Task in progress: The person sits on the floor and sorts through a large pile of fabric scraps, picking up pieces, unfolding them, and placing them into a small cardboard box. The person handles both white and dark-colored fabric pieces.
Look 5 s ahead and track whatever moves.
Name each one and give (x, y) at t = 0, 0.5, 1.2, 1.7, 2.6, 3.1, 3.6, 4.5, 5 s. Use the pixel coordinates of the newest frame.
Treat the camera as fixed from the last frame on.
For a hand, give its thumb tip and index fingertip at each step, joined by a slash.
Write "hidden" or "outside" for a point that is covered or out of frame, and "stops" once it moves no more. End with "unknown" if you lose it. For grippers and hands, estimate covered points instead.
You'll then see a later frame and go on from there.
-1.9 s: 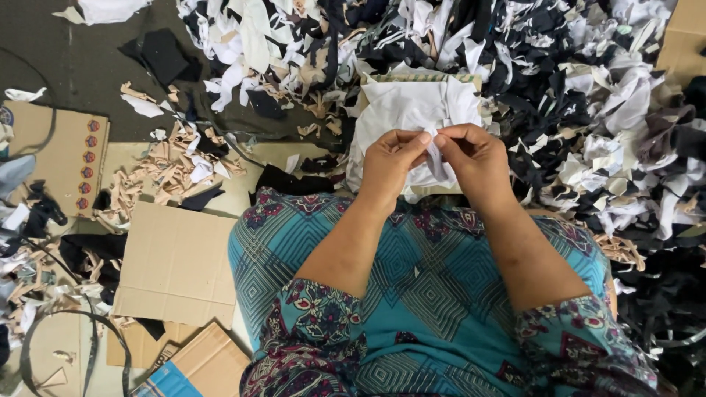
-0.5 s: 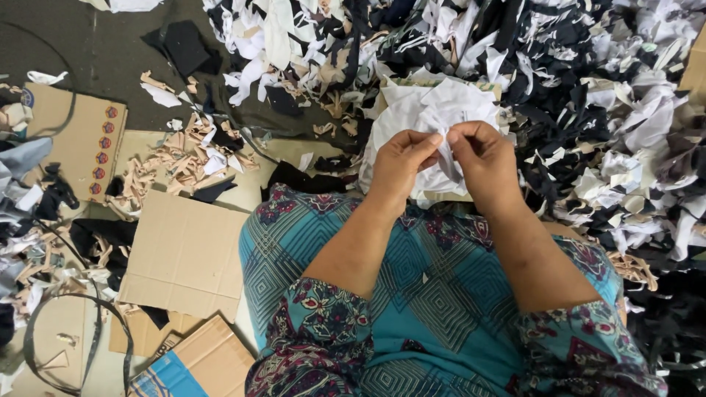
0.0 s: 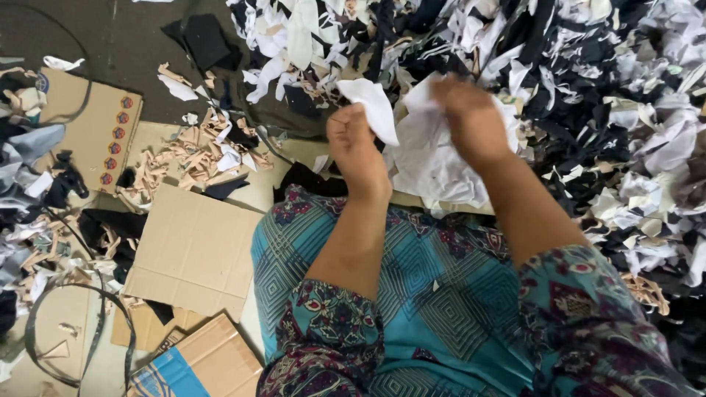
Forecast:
small stack of white fabric scraps: (373, 107) (451, 157) (448, 140) (479, 173) (423, 119) (456, 182) (392, 106) (442, 174) (438, 167)
white fabric piece: hidden hidden hidden hidden hidden hidden hidden (545, 139) (499, 159)
left hand: (358, 113)/(357, 112) (447, 136)/(444, 136) (446, 133)/(443, 134) (478, 164)/(473, 166) (425, 131)/(427, 131) (463, 157)/(452, 160) (383, 112)/(385, 117) (421, 174)/(438, 178) (423, 159)/(432, 149)
right hand: (439, 98)/(431, 92) (455, 141)/(456, 136) (579, 152)/(577, 150) (493, 168)/(495, 162) (492, 159)/(495, 155) (464, 163)/(464, 161) (460, 164)/(458, 162) (557, 133)/(564, 129) (470, 179)/(464, 173)

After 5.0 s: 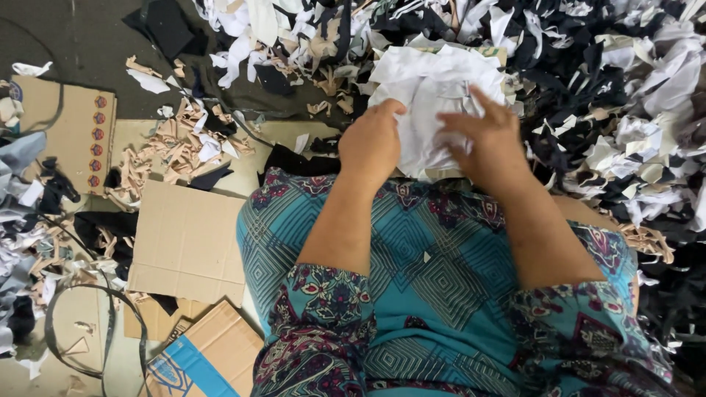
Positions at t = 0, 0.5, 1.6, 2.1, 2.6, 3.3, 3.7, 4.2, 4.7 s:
brown fabric scrap: outside outside outside outside (688, 128) (567, 134) (420, 138) (437, 138) (460, 144)
left hand: (392, 124)/(402, 112) (456, 149)/(458, 95) (444, 127)/(452, 92) (628, 189)/(676, 173) outside (504, 194)/(501, 189) (433, 155)/(442, 145) (447, 158)/(447, 145) (472, 167)/(465, 146)
right hand: (445, 140)/(438, 134) (479, 150)/(485, 134) (448, 129)/(458, 94) (663, 218)/(670, 199) outside (608, 149)/(614, 134) (469, 169)/(463, 162) (458, 155)/(453, 152) (480, 155)/(480, 156)

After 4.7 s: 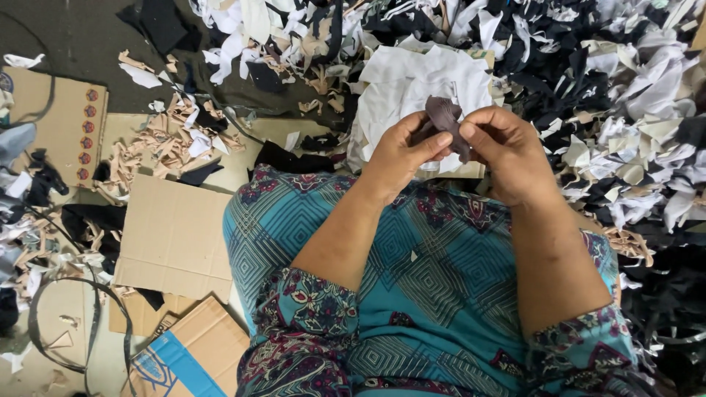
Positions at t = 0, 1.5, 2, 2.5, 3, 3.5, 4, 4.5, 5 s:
brown fabric scrap: (446, 124) (404, 110) (371, 84) (426, 120) (448, 144) (447, 146) (446, 149) (442, 143) (438, 138)
wide brown fabric strip: hidden hidden (479, 125) (453, 173) stops
left hand: (452, 136)/(446, 117) (421, 125)/(402, 101) (370, 90)/(362, 71) (427, 124)/(428, 117) (444, 142)/(435, 139) (441, 161)/(436, 163) (451, 155)/(449, 141) (433, 161)/(429, 162) (424, 132)/(428, 127)
right hand: (460, 126)/(460, 127) (479, 113)/(486, 114) (486, 135)/(481, 124) (480, 140)/(489, 134) (467, 142)/(473, 133) (470, 167)/(470, 151) (445, 173)/(448, 164) (488, 154)/(496, 150) (444, 143)/(444, 132)

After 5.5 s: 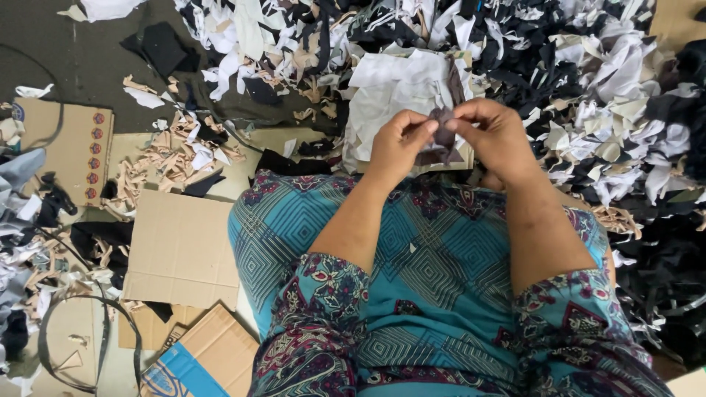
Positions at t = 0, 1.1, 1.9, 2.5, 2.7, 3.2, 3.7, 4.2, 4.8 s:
brown fabric scrap: (441, 132) (370, 136) hidden hidden (395, 137) stops
bundle of white fabric scraps: hidden hidden hidden hidden hidden (639, 88) (623, 107) (425, 105) (385, 118)
crumpled white fabric scrap: hidden hidden hidden hidden hidden hidden outside (512, 117) (476, 111)
left hand: (435, 123)/(434, 124) (358, 104)/(363, 91) (424, 121)/(428, 90) (448, 123)/(445, 86) (519, 127)/(544, 101) (637, 80)/(620, 84) (625, 94)/(616, 93) (443, 109)/(442, 105) (411, 121)/(406, 114)
right hand: (445, 122)/(452, 113) (444, 97)/(446, 83) (434, 127)/(438, 93) (448, 133)/(459, 94) (600, 107)/(601, 76) (629, 115)/(631, 122) outside/(705, 75) (490, 93)/(467, 73) (484, 95)/(489, 91)

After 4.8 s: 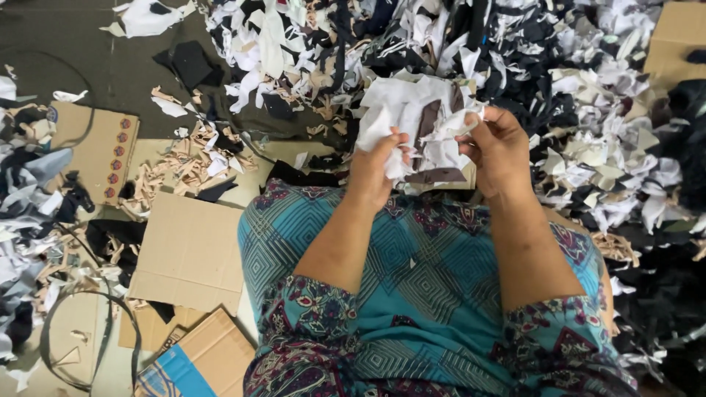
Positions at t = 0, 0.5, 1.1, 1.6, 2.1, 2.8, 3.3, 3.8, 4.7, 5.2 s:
bundle of white fabric scraps: (381, 135) (395, 135) (402, 136) (374, 131) (401, 135) (400, 132) (379, 125) (403, 132) (372, 124) (413, 126)
crumpled white fabric scrap: (455, 130) (428, 155) (428, 155) (428, 155) hidden hidden hidden hidden hidden hidden
left hand: (403, 138)/(400, 132) (418, 137)/(410, 137) (427, 139)/(415, 142) (385, 131)/(383, 132) (419, 139)/(406, 137) (419, 138)/(402, 133) (395, 129)/(387, 122) (411, 141)/(402, 138) (382, 115)/(383, 121) (405, 133)/(410, 114)
right hand: (471, 118)/(477, 115) (443, 151)/(422, 145) (437, 143)/(438, 144) (483, 118)/(487, 121) (417, 149)/(421, 140) (417, 140)/(419, 136) (460, 124)/(461, 125) (415, 151)/(418, 144) (429, 134)/(429, 130) (419, 140)/(423, 135)

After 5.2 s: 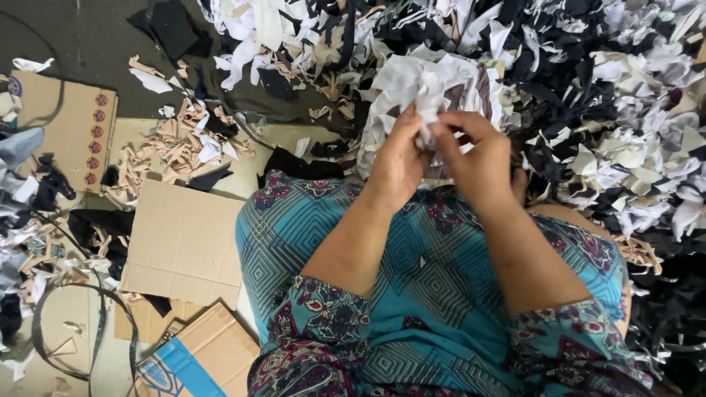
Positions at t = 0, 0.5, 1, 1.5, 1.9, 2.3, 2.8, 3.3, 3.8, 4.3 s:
bundle of white fabric scraps: (430, 108) (449, 108) (447, 115) (353, 88) (381, 90) (402, 95) (440, 119) (453, 114) (342, 90) (350, 92)
white fabric piece: hidden hidden hidden (547, 107) (479, 120) (479, 115) hidden hidden hidden hidden
white fabric piece: hidden hidden hidden hidden hidden hidden hidden hidden (490, 102) (454, 76)
left hand: (420, 116)/(425, 93) (450, 125)/(434, 101) (432, 119)/(441, 114) (337, 98)/(352, 81) (362, 99)/(383, 94) (393, 100)/(408, 100) (429, 123)/(433, 113) (436, 129)/(439, 110) (326, 106)/(344, 87) (335, 109)/(350, 94)
right hand: (436, 125)/(441, 120) (461, 114)/(457, 114) (457, 120)/(454, 119) (572, 94)/(565, 96) (503, 115)/(504, 105) (511, 132)/(508, 120) (471, 140)/(475, 97) (465, 119)/(465, 123) (512, 88)/(517, 81) (427, 108)/(421, 79)

